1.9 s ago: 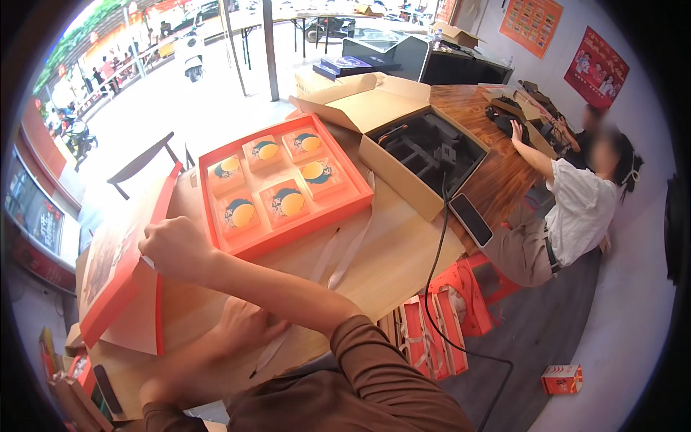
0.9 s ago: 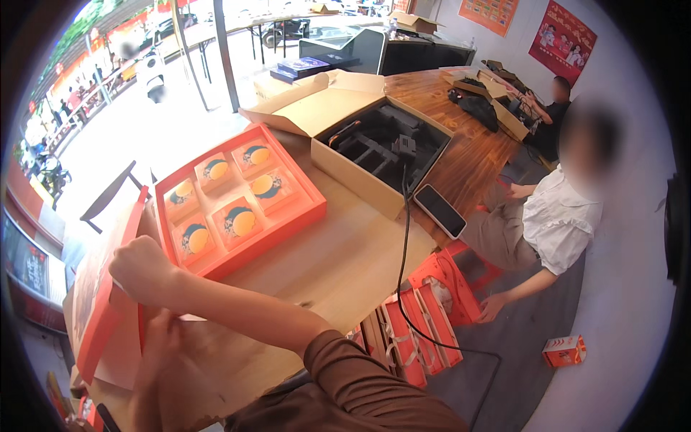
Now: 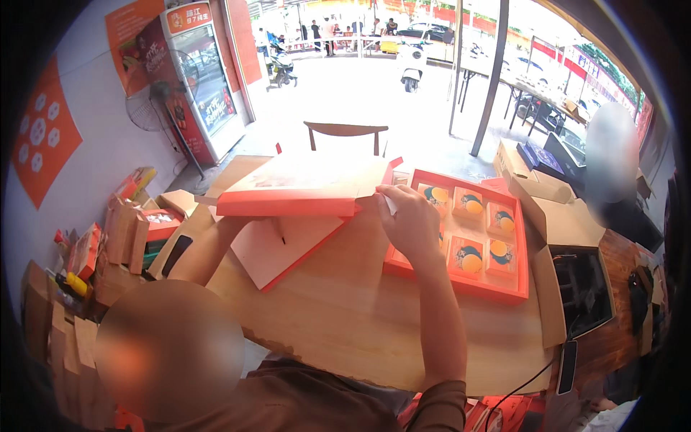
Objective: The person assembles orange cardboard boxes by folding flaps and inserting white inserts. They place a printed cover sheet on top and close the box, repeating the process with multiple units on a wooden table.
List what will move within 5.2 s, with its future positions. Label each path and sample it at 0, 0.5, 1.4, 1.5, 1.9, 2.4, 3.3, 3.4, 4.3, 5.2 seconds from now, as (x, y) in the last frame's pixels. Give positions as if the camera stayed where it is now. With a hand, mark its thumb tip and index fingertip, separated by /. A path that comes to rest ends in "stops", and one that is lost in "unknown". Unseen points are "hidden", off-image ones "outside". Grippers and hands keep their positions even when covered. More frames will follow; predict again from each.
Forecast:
orange printed box lid: (304, 184) (302, 185) (298, 183) (297, 182) (296, 182) (300, 179) (301, 181) (303, 180) (316, 173) (310, 178)
flat paper gift bag with orange sides: (279, 240) (279, 240) (279, 240) (279, 240) (279, 240) (279, 240) (279, 240) (279, 240) (269, 207) (271, 221)
pale ribbon handle with black tips: (278, 227) (251, 282) (248, 296) (254, 297) (239, 282) (243, 282) (252, 280) (249, 280) hidden hidden
left hand: (288, 203)/(294, 197) (245, 239)/(246, 237) (250, 276)/(242, 248) (252, 275)/(247, 249) (268, 241)/(268, 230) (235, 265)/(237, 244) (248, 257)/(246, 241) (243, 266)/(239, 250) (232, 242)/(241, 234) (251, 264)/(251, 260)
right hand: (380, 197)/(380, 192) (384, 196)/(383, 190) (390, 195)/(390, 188) (387, 195)/(389, 189) (388, 195)/(389, 188) (391, 195)/(393, 188) (393, 191)/(395, 186) (393, 191)/(396, 185) (406, 189)/(406, 182) (399, 192)/(400, 186)

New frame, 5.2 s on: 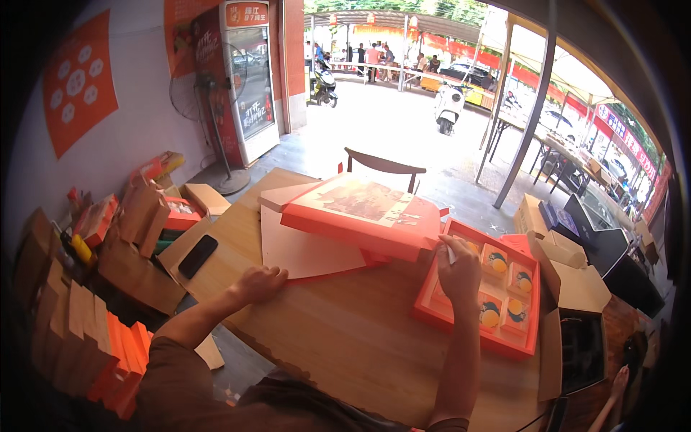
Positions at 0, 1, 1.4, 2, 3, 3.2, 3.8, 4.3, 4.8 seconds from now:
orange printed box lid: (362, 212) (377, 223) (385, 187) (301, 171) (363, 268) (362, 273) (366, 298) (368, 313) (364, 287)
flat paper gift bag with orange sides: (308, 243) (283, 202) stops
left hand: (278, 280)/(278, 276) (305, 233)/(304, 210) (257, 155)/(249, 149) (280, 132)/(274, 118) (302, 254)/(297, 225) (286, 271)/(283, 242) (288, 296)/(289, 259) (286, 317)/(286, 274) (271, 303)/(276, 274)
right hand: (443, 242)/(444, 236) (476, 234)/(471, 227) (501, 247)/(513, 215) (444, 255)/(433, 211) (407, 283)/(419, 254) (408, 280)/(420, 253) (461, 304)/(466, 296) (451, 324)/(474, 318) (475, 313)/(495, 300)

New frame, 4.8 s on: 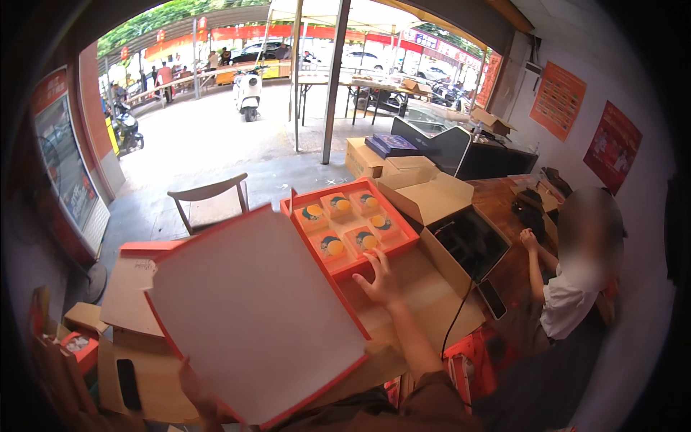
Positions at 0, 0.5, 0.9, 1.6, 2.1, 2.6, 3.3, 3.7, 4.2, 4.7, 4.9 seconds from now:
orange printed box lid: (257, 315) (283, 291) (289, 294) (285, 299) (288, 298) (289, 301) (292, 300) (279, 310) (274, 304) stops
left hand: (206, 380)/(189, 356) (222, 337)/(205, 308) (217, 345)/(199, 324) (235, 387)/(235, 360) (265, 403)/(261, 388) (292, 408)/(290, 400) (309, 402)/(310, 395) (333, 400)/(333, 395) (340, 393)/(335, 389) (303, 389)/(297, 385) (307, 389)/(301, 389)
right hand: (357, 275)/(367, 255) (384, 315)/(387, 299) (394, 319)/(395, 305) (397, 320)/(405, 301) (402, 317)/(395, 305) (373, 333)/(382, 309) (350, 350)/(361, 321) (358, 348)/(360, 325) (351, 393)/(345, 385) (347, 395)/(340, 386) (341, 394)/(335, 386)

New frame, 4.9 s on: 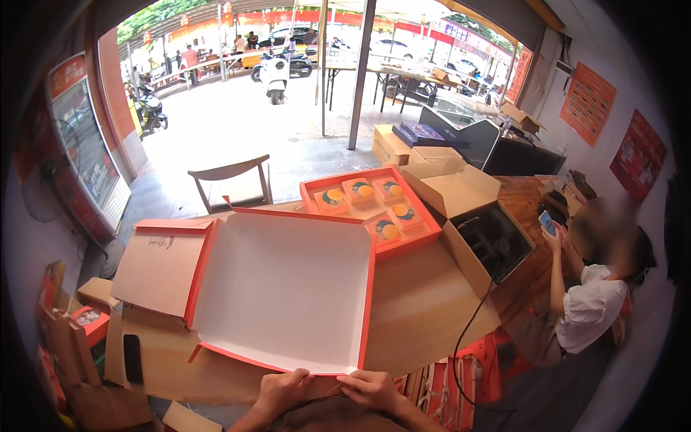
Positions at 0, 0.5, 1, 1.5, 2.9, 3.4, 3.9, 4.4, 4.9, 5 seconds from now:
orange printed box lid: (284, 289) (290, 288) (288, 287) (285, 288) (294, 289) (297, 298) (297, 295) (299, 300) (302, 311) (300, 310)
left hand: (311, 378)/(305, 377) (309, 383)/(309, 374) (212, 379)/(209, 378) (242, 375)/(240, 365) (253, 358)/(248, 356) (259, 362)/(254, 362) (267, 373)/(256, 367) (261, 378)/(255, 366) (252, 366)/(247, 363) (253, 366)/(247, 363)
right hand: (345, 386)/(340, 377) (355, 366)/(355, 362) (365, 357)/(366, 356) (365, 355)/(366, 353) (355, 364)/(357, 352) (353, 367)/(354, 360) (349, 364)/(354, 353) (352, 381)/(355, 372) (348, 387)/(346, 379) (351, 386)/(345, 380)

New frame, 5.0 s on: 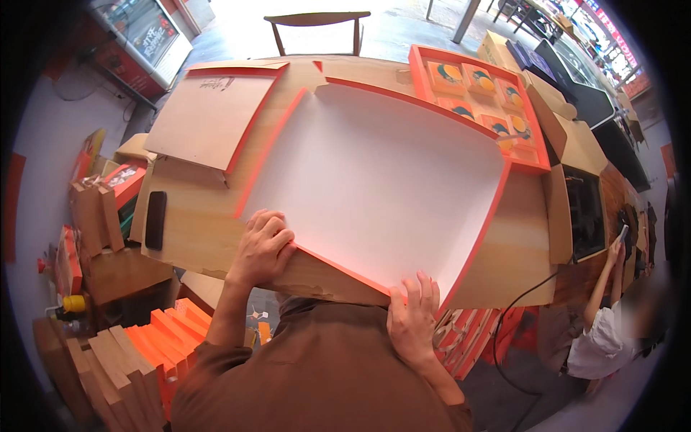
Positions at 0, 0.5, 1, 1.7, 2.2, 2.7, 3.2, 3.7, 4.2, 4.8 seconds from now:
orange printed box lid: (376, 189) (372, 192) (373, 196) (364, 216) (367, 225) (366, 219) (354, 206) (350, 215) (342, 225) (342, 226)
left hand: (295, 244)/(289, 238) (309, 257)/(303, 248) (320, 266)/(307, 261) (310, 259)/(283, 251) (311, 237)/(293, 237) (339, 305)/(319, 303) (299, 282)/(284, 278) (295, 286)/(279, 279) (288, 288)/(272, 282) (287, 288)/(272, 281)
right hand: (399, 300)/(397, 291) (396, 297)/(392, 293) (381, 312)/(377, 302) (463, 268)/(460, 262) (450, 301)/(449, 285) (443, 304)/(445, 298) (471, 292)/(479, 278) (429, 215)/(436, 187) (422, 238)/(425, 202) (423, 251)/(418, 236)

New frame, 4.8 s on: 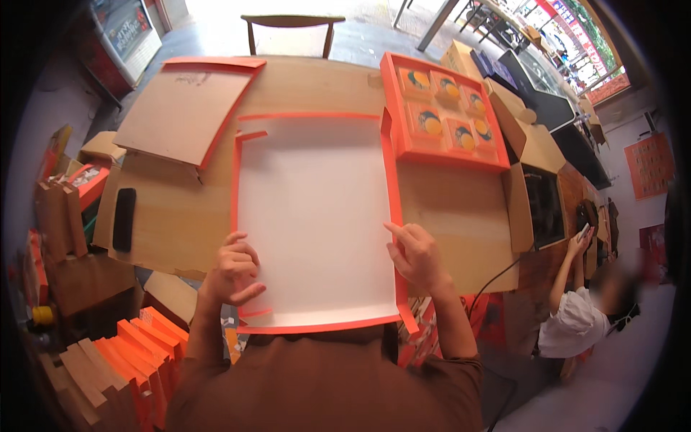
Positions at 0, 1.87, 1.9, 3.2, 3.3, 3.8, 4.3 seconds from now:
right hand: (394, 243)/(389, 229) (385, 282)/(393, 258) (385, 278)/(397, 251) (391, 297)/(388, 286) (390, 295)/(388, 285) (392, 300)/(392, 296) (379, 308)/(387, 304)

